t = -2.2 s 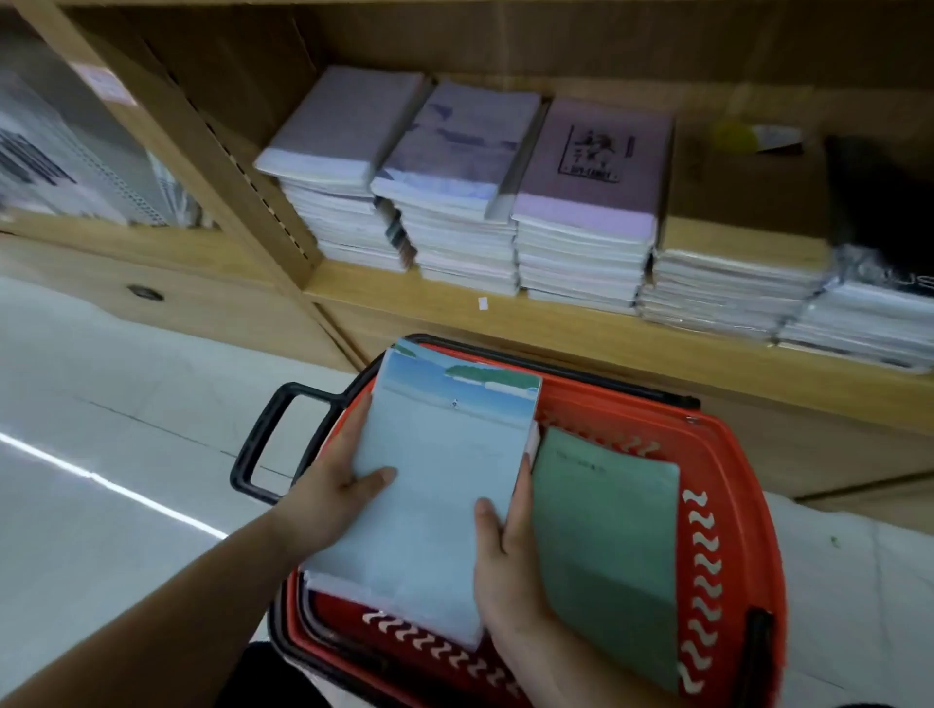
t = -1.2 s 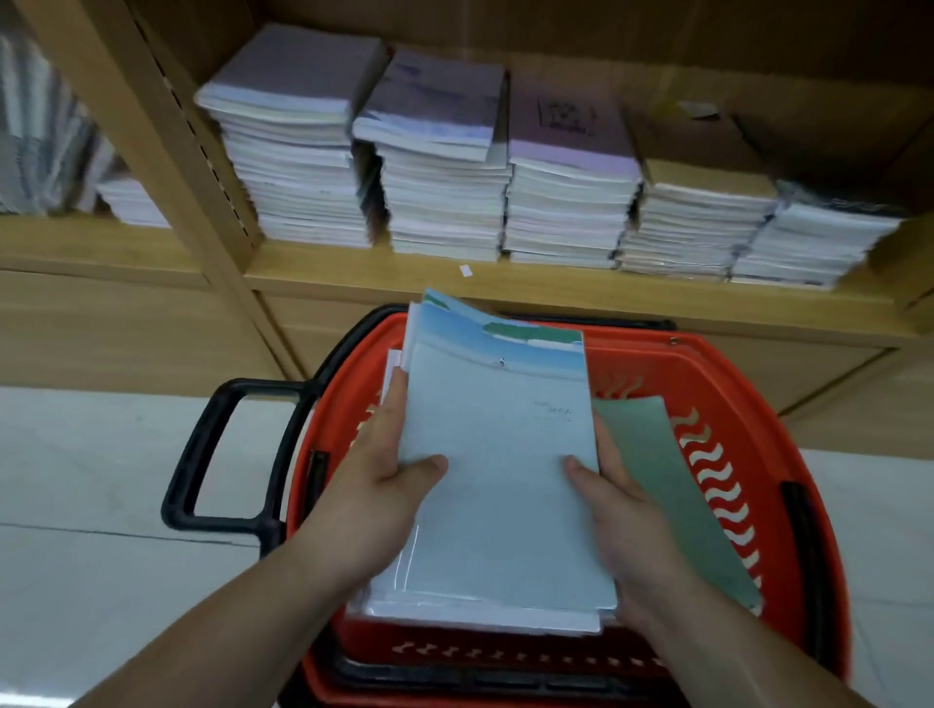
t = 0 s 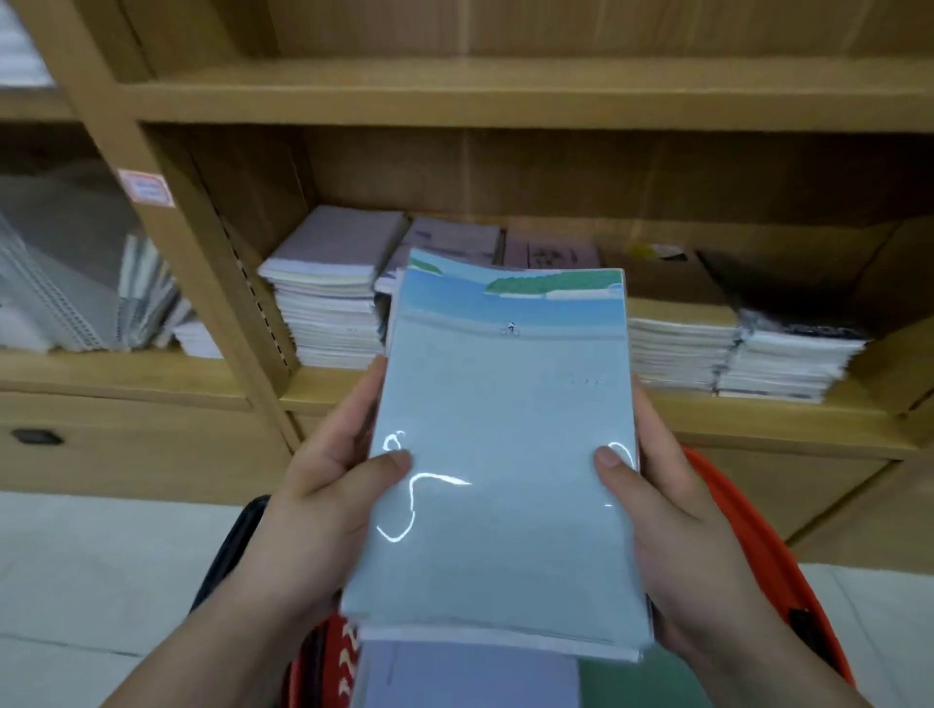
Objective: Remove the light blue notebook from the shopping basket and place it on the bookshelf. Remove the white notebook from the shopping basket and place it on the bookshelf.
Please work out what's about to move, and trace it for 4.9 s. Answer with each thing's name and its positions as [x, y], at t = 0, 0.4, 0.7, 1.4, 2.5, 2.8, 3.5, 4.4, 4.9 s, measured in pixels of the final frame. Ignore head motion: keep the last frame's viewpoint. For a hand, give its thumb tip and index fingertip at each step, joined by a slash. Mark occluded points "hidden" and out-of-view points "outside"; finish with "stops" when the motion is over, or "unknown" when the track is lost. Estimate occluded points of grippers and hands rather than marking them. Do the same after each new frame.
light blue notebook stack: [504, 453] [379, 265] [319, 2] [282, 28] [280, 22] [282, 33] hidden hidden hidden
white and lavender notebook stack: [467, 676] [467, 676] [467, 676] [467, 676] [467, 676] [467, 676] [467, 676] [477, 631] [499, 621]
left hand: [409, 463]/[416, 361] [216, 268]/[194, 114] outside [198, 73]/outside [296, 47]/outside [292, 50]/outside [444, 547]/[408, 464] [430, 584]/[413, 505] [453, 577]/[449, 503]
right hand: [593, 451]/[605, 366] [470, 207]/[477, 57] outside outside outside outside [528, 527]/[545, 468] [537, 594]/[536, 530] [560, 584]/[550, 525]

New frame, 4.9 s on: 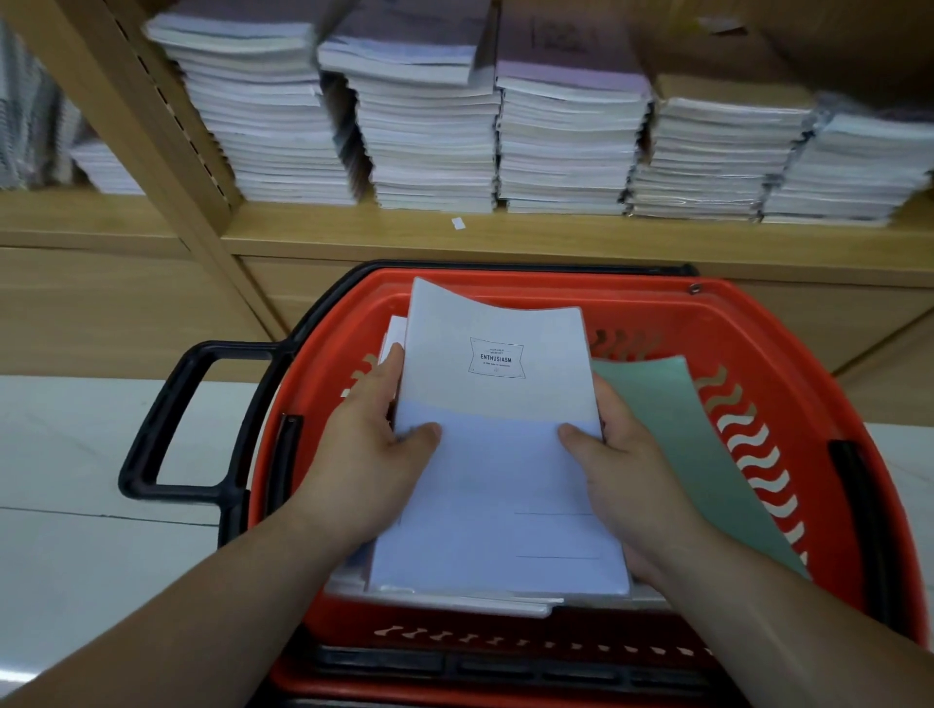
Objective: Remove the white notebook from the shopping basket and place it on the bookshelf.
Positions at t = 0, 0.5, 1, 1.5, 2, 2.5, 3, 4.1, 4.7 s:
white and lavender notebook stack: [496, 450] [550, 329] hidden outside outside outside hidden hidden hidden
white notebooks with blue triangle cover: hidden [422, 118] [422, 118] [422, 118] [422, 118] [422, 118] [422, 118] [457, 463] [458, 456]
left hand: [441, 420]/[433, 336] [452, 353]/[452, 228] unknown
right hand: [567, 429]/[556, 367] [653, 326]/[668, 215] unknown

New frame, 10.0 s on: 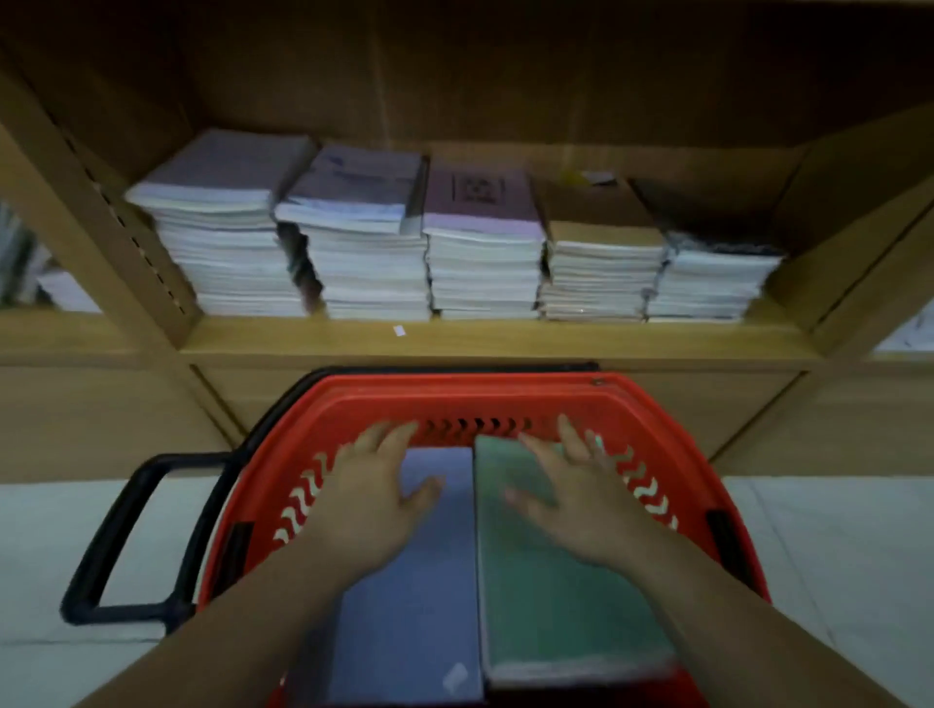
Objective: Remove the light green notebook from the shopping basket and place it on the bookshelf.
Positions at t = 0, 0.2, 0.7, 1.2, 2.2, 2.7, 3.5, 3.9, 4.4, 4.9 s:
light green notebook stack: [562, 577] [562, 577] [567, 563] [569, 569] [586, 578] [516, 537] [399, 560] [405, 556] [403, 550] [392, 503]
purple notebook with grey spine: [401, 599] [401, 599] [401, 599] [401, 599] [401, 599] [401, 599] [401, 599] [401, 599] [391, 688] hidden
left hand: [447, 474]/[413, 421] [503, 529]/[485, 494] [507, 541]/[499, 497] [506, 538]/[479, 506] [532, 539]/[520, 477] [457, 514]/[479, 452] [367, 549]/[350, 472] [362, 534]/[368, 491] [375, 521]/[355, 443] [362, 468]/[340, 375]
right hand: [503, 489]/[521, 424] [546, 517]/[580, 470] [591, 540]/[581, 511] [599, 538]/[589, 504] [605, 552]/[607, 513] [542, 523]/[538, 504] [452, 552]/[456, 495] [455, 553]/[450, 496] [453, 548]/[451, 493] [447, 477]/[455, 417]

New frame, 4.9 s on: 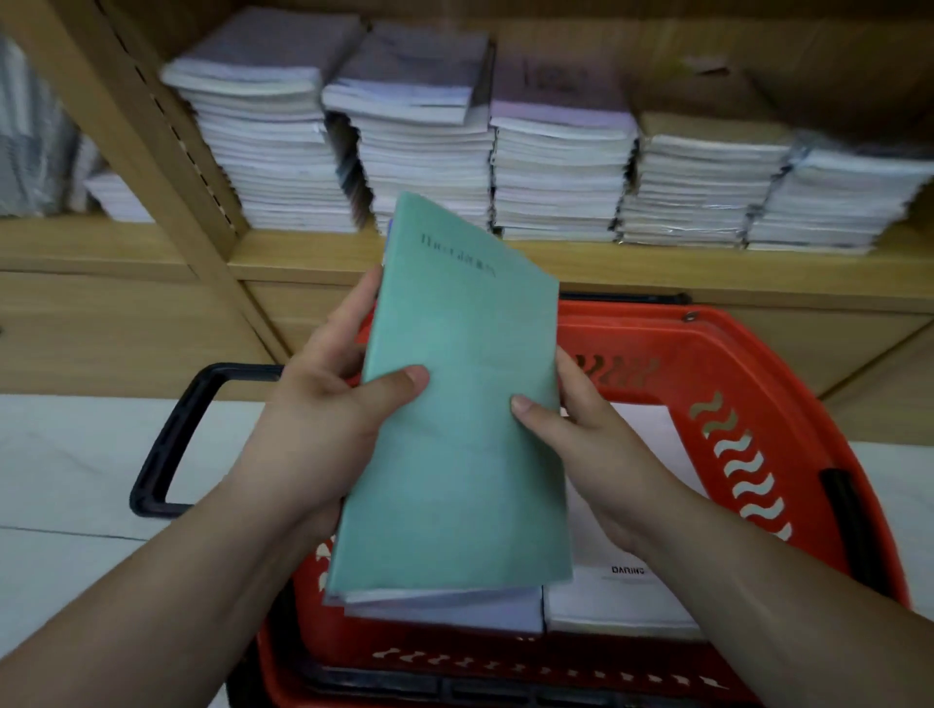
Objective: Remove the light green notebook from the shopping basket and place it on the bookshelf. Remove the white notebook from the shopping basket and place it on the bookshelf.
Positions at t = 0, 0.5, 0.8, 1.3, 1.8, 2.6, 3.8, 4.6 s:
light green notebook stack: [464, 409] [552, 145] outside outside outside outside hidden hidden
left hand: [423, 377]/[398, 269] [425, 55]/outside unknown
right hand: [513, 398]/[523, 333] [697, 188]/outside unknown

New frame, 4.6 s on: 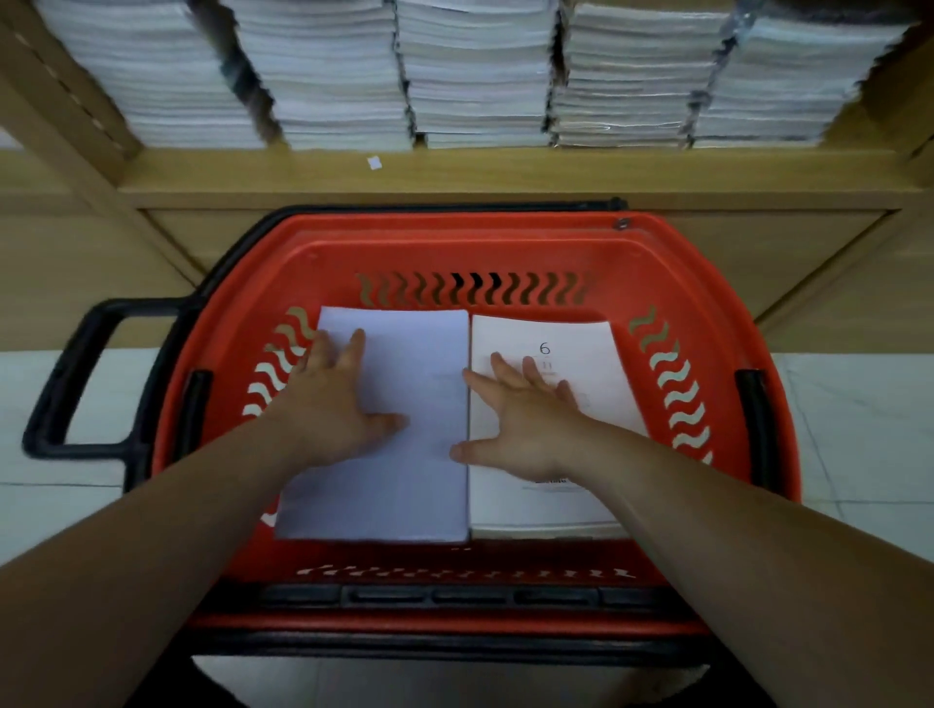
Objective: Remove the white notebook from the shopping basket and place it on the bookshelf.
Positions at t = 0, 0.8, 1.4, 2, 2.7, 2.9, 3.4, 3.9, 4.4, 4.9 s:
white notebook with moon print: [552, 423] [552, 423] [564, 432] [576, 434] [488, 408] [516, 388] [428, 397] [432, 404] [390, 333] hidden
plain lavender notebook: [382, 426] [393, 423] [397, 424] [401, 426] [385, 426] [409, 415] [329, 444] [323, 462] [238, 464] hidden
left hand: [405, 416]/[352, 326] [346, 386]/[316, 311] [362, 408]/[359, 329] [368, 407]/[365, 325] [376, 376]/[360, 313] [365, 389]/[362, 301] [354, 329]/[341, 284] [384, 367]/[347, 278] [340, 278]/[320, 109] unknown
right hand: [450, 450]/[465, 364] [462, 446]/[481, 344] [478, 450]/[476, 427] [484, 434]/[492, 416] [411, 363]/[427, 351] [462, 356]/[469, 341] [368, 382]/[354, 360] [440, 396]/[490, 343] [447, 251]/[503, 202] unknown

